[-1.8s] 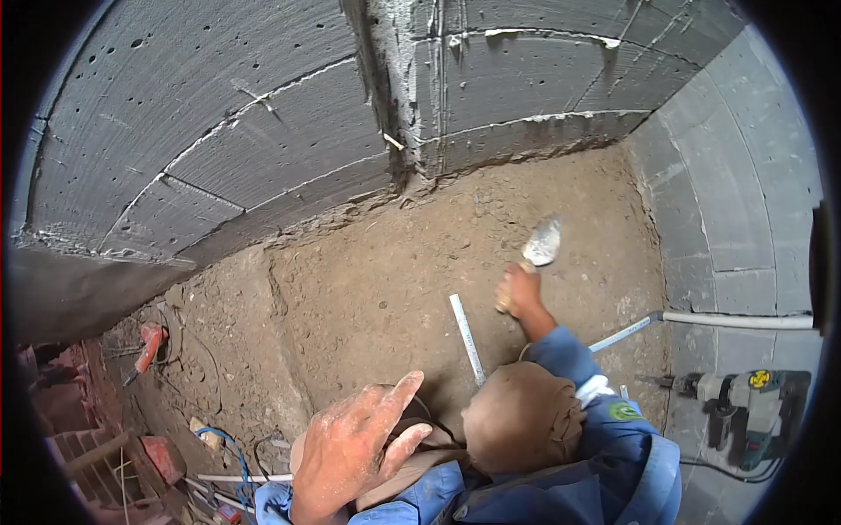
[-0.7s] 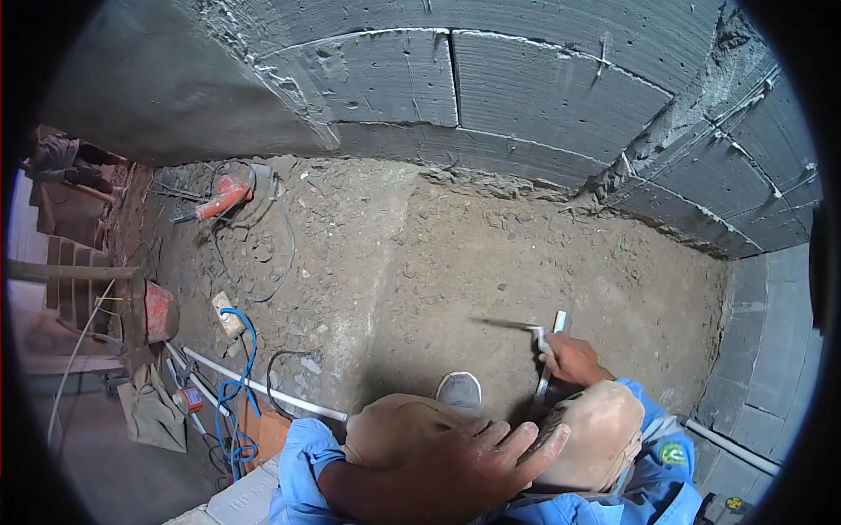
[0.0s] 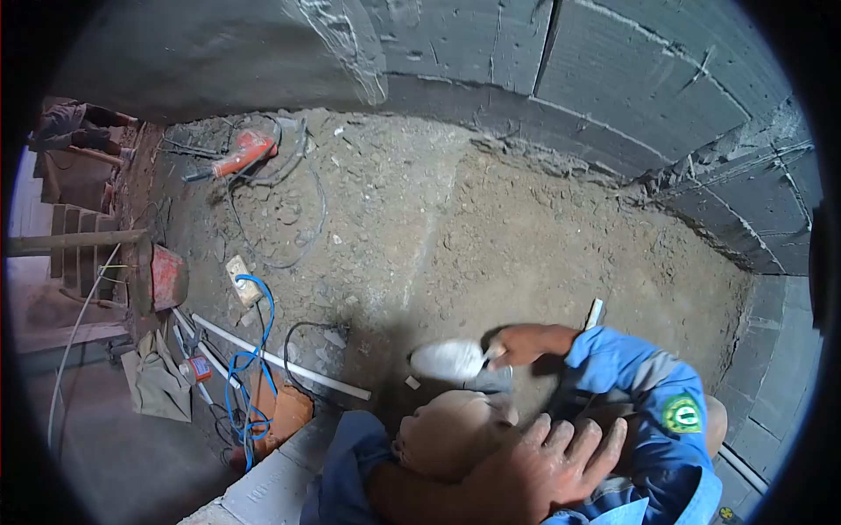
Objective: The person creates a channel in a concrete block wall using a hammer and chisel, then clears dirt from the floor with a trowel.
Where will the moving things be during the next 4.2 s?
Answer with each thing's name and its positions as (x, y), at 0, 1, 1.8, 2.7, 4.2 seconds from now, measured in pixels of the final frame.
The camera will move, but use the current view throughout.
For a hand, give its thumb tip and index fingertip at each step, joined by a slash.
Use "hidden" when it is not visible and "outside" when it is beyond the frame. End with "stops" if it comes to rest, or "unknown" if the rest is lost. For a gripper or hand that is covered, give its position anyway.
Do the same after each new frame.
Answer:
metal trowel with wooden handle: (470, 358) (468, 242) (463, 236) (461, 218) (500, 266)
left hand: (591, 464)/(618, 424) (590, 476)/(633, 435) (589, 457)/(635, 413) (589, 450)/(638, 416) (617, 473)/(653, 437)
right hand: (496, 367)/(499, 354) (479, 246)/(475, 263) (478, 241)/(474, 255) (478, 222)/(472, 237) (513, 268)/(514, 282)

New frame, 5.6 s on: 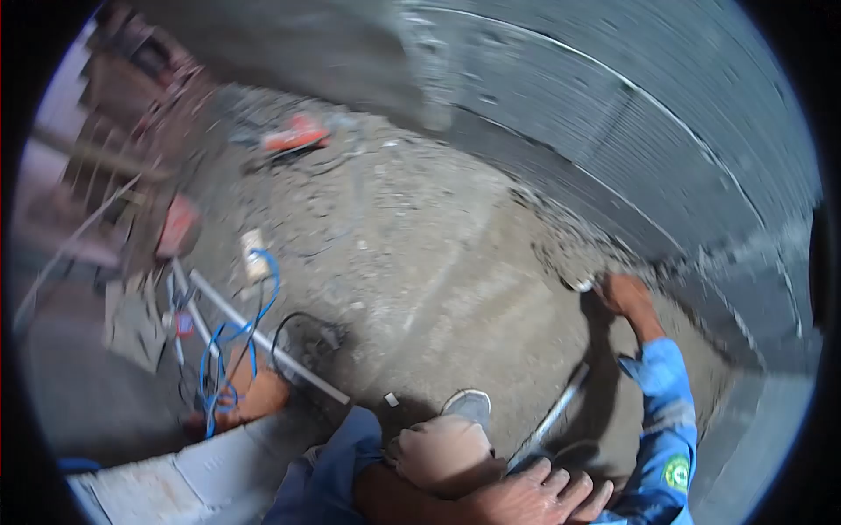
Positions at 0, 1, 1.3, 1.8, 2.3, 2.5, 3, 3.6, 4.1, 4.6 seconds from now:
metal trowel with wooden handle: (582, 283) (605, 368) (664, 399) (650, 373) (683, 378) (670, 365) (618, 354) (638, 339) (611, 343) (611, 363)
left hand: (563, 519)/(608, 485) (568, 514)/(618, 493) outside/(634, 500) (595, 514)/(640, 495) (589, 516)/(630, 497) (593, 515)/(638, 492) (619, 515)/(652, 494) (592, 520)/(635, 504) (570, 524)/(612, 508) outside/(616, 521)
right hand: (597, 288)/(609, 289) (584, 377)/(590, 378) (652, 388)/(651, 392) (630, 373)/(638, 372) (662, 381)/(670, 382) (647, 381)/(660, 380) (599, 354)/(601, 359) (605, 349)/(623, 349) (585, 350)/(595, 353) (574, 376)/(592, 373)

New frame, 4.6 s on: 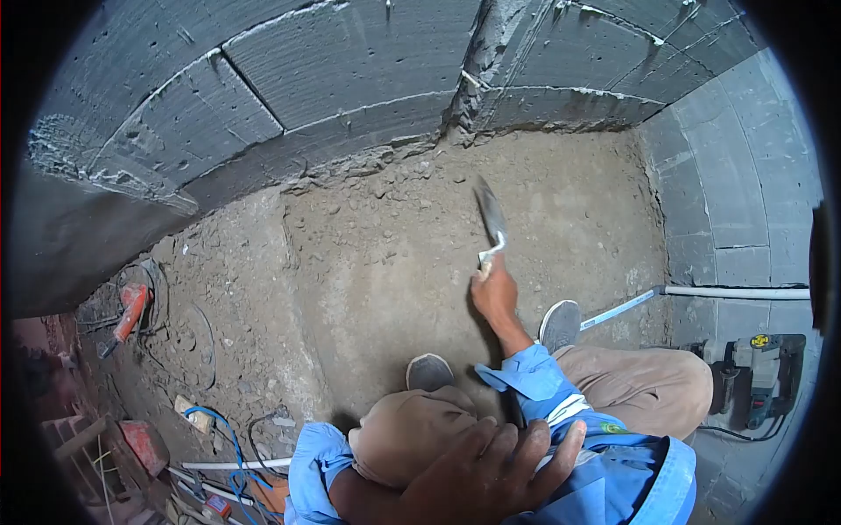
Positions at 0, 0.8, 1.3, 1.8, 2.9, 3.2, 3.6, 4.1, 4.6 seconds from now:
metal trowel with wooden handle: (497, 236) (477, 221) (469, 215) (471, 218) (478, 212) (477, 212) (483, 222) (483, 233) (498, 256)
left hand: (539, 471)/(582, 431) (547, 481)/(598, 443) (557, 480)/(586, 435) (544, 475)/(591, 432) (559, 463)/(598, 414) (553, 465)/(596, 419) (543, 465)/(590, 419) (541, 458)/(586, 412) (532, 456)/(574, 417)
right hand: (473, 277)/(489, 259) (466, 254)/(480, 237) (461, 246)/(472, 231) (473, 252)/(484, 235) (477, 246)/(485, 232) (470, 246)/(480, 232) (471, 251)/(484, 237) (470, 262)/(478, 252) (484, 288)/(496, 274)

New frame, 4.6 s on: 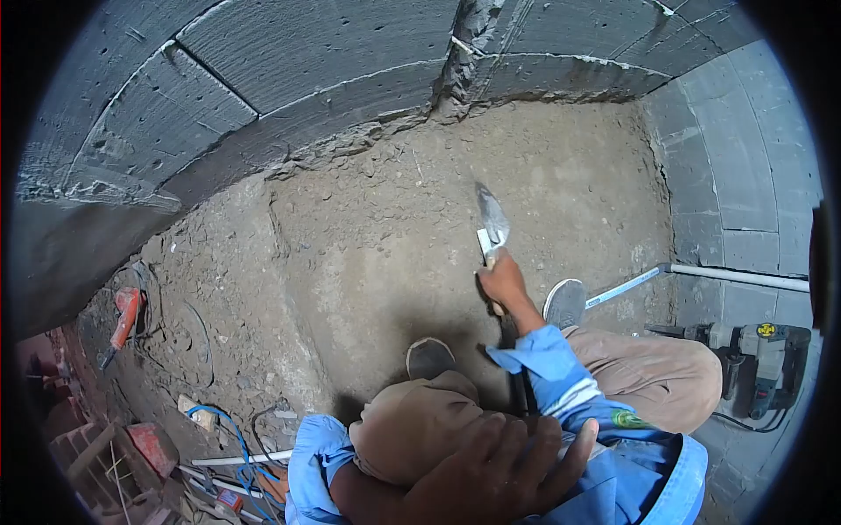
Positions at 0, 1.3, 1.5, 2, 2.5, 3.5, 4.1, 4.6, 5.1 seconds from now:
metal trowel with wooden handle: (498, 234) (499, 243) (504, 240) (489, 197) (509, 218) (482, 273) (468, 236) (439, 203) (401, 204)
left hand: (534, 464)/(581, 427) (562, 465)/(600, 431) (562, 462)/(603, 433) (565, 465)/(603, 434) (566, 474)/(595, 434) (563, 489)/(588, 465) (550, 481)/(576, 459) (532, 490)/(548, 457) (512, 464)/(526, 433)
right hand: (484, 268)/(496, 253) (490, 279)/(494, 276) (496, 278)/(500, 274) (481, 234)/(487, 225) (491, 259)/(497, 250) (467, 308)/(477, 299) (441, 272)/(458, 257) (419, 241)/(436, 221) (395, 244)/(407, 223)

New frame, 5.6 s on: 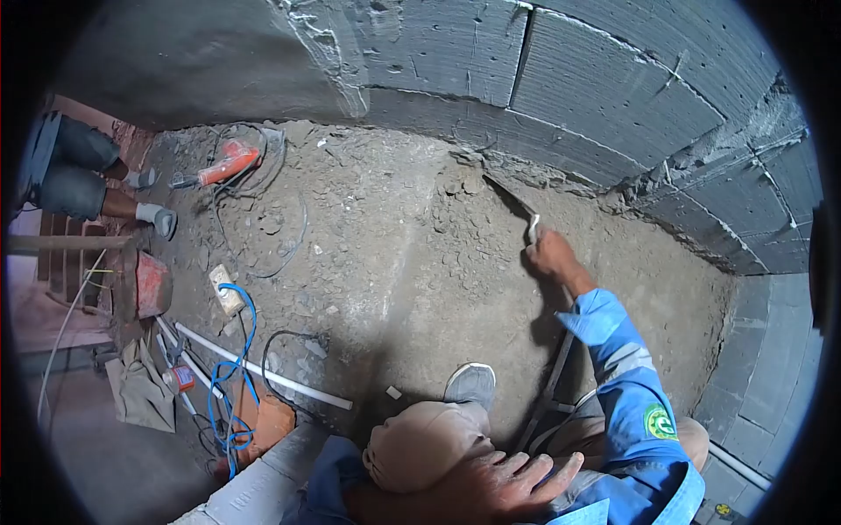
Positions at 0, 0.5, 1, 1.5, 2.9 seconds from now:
metal trowel with wooden handle: (528, 214) (507, 220) (507, 233) (514, 222) (422, 267)
left hand: (549, 484)/(581, 457) (549, 489)/(585, 463) (535, 520)/(579, 471) (526, 506)/(561, 466) (374, 465)/(370, 436)
right hand: (530, 252)/(534, 244) (526, 258)/(528, 253) (528, 267)/(532, 256) (525, 260)/(532, 248) (409, 270)/(413, 269)

